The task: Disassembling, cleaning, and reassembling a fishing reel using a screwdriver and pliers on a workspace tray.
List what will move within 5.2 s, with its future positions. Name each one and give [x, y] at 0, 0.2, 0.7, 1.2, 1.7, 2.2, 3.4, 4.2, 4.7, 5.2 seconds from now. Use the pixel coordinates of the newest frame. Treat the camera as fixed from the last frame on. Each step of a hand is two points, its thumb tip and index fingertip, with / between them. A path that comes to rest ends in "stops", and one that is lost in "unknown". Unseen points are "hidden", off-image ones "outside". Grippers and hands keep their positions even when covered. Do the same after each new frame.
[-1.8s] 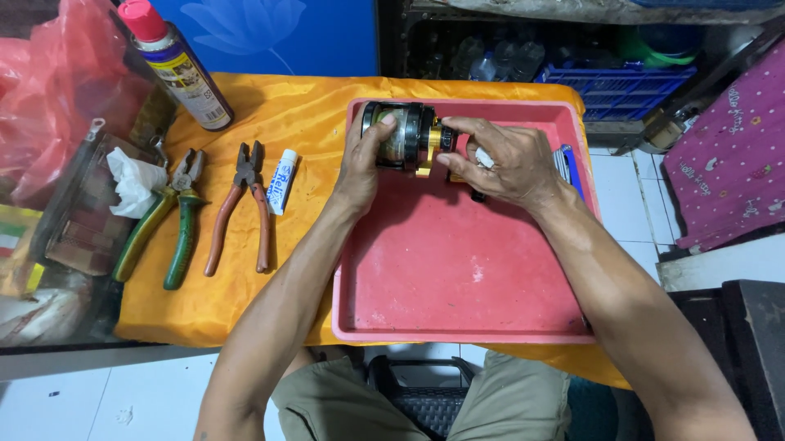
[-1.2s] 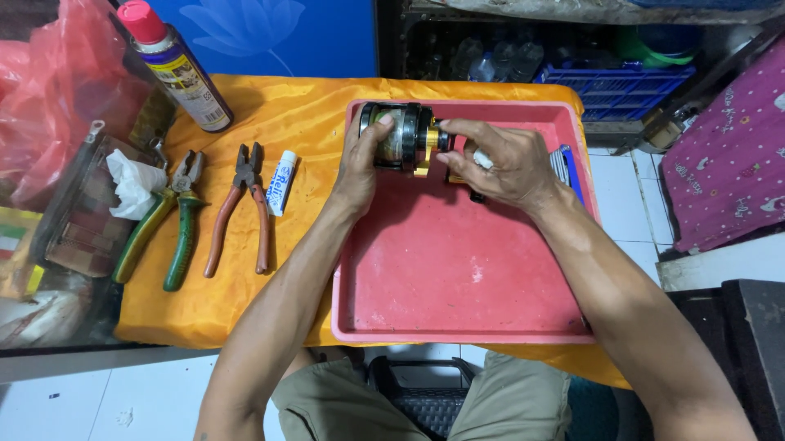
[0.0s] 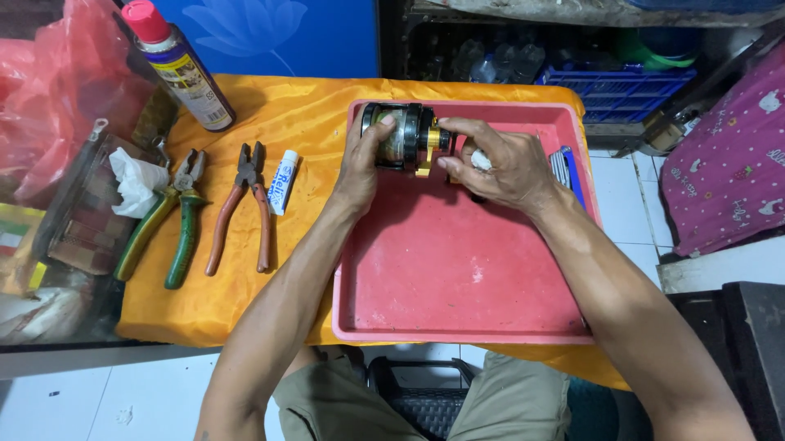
black and gold fishing reel: [407, 138] [411, 141] [422, 159] [420, 160] [414, 164] [418, 166] [424, 170] [425, 171] [422, 166] [416, 158]
small crumpled white tissue: [481, 159] [480, 159] [476, 167] [459, 182] [460, 176] [463, 175] hidden [475, 205] [477, 174] [480, 180]
left hand: [388, 119]/[394, 115] [394, 120]/[402, 114] [423, 138]/[417, 136] [454, 198]/[406, 102] [451, 199]/[414, 113] [449, 197]/[422, 130] [438, 199]/[412, 97] [443, 203]/[429, 113] [436, 190]/[431, 142] [431, 176]/[420, 137]
right hand: [447, 159]/[445, 125] [442, 165]/[444, 127] [448, 170]/[447, 150] [434, 193]/[448, 170] [440, 185]/[444, 169] [433, 192]/[443, 168] [450, 145]/[431, 142] [450, 172]/[451, 188] [457, 177]/[454, 177] [447, 226]/[443, 147]

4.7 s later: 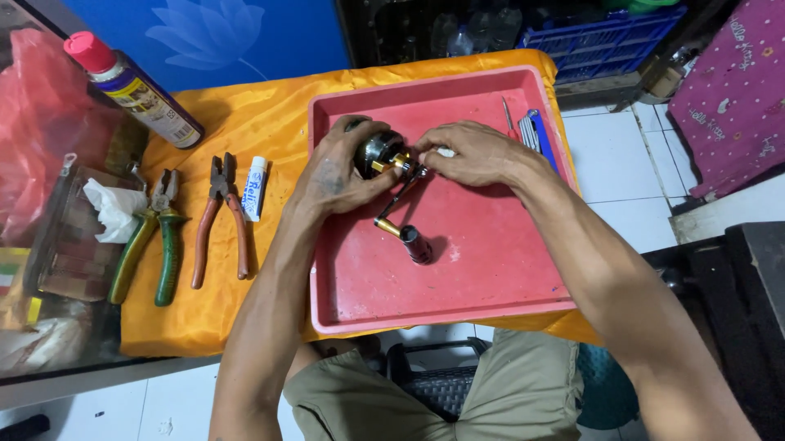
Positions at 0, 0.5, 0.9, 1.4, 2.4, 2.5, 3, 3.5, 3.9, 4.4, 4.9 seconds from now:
small crumpled white tissue: [445, 152] [449, 158] [453, 162] [457, 168] [457, 168] [457, 168] [455, 183] [414, 88] [406, 100] [397, 113] hidden
red-handled screwdriver: [512, 132] [512, 132] [512, 132] [512, 132] [526, 123] [509, 150] [450, 177] [431, 44] [330, 84] [390, 100] [388, 114]
left hand: [399, 175]/[389, 128] [392, 161]/[377, 123] [394, 161]/[379, 126] [388, 159]/[378, 124] [388, 173]/[381, 128] [388, 172]/[381, 127] [385, 168]/[381, 126] [387, 179]/[342, 76] [388, 177]/[332, 70] [403, 179]/[366, 138] [403, 184]/[379, 87]
right hand: [419, 158]/[420, 159] [416, 209]/[402, 131] [384, 163]/[395, 91] [451, 150]/[475, 75] [534, 163]/[541, 132] [519, 184]/[510, 146] [468, 201]/[466, 191] [419, 85]/[425, 78] [349, 116]/[342, 101] [385, 117]/[398, 118] [376, 134]/[386, 131]

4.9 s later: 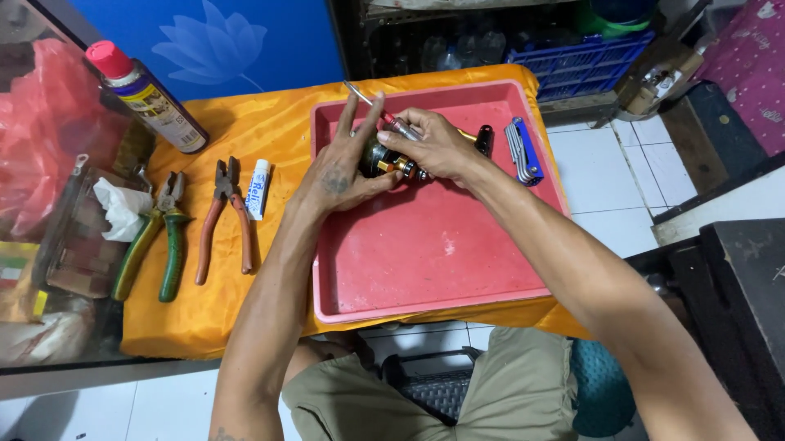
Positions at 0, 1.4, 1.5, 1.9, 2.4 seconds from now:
red-handled screwdriver: [388, 118] [462, 197] [461, 198] [461, 195] [462, 189]
left hand: [402, 182]/[380, 93] [410, 180]/[392, 141] [409, 179]/[395, 141] stops
right hand: [377, 136]/[386, 135] [477, 201]/[459, 200] [476, 200]/[460, 204] [472, 196]/[454, 194] [474, 200]/[460, 189]

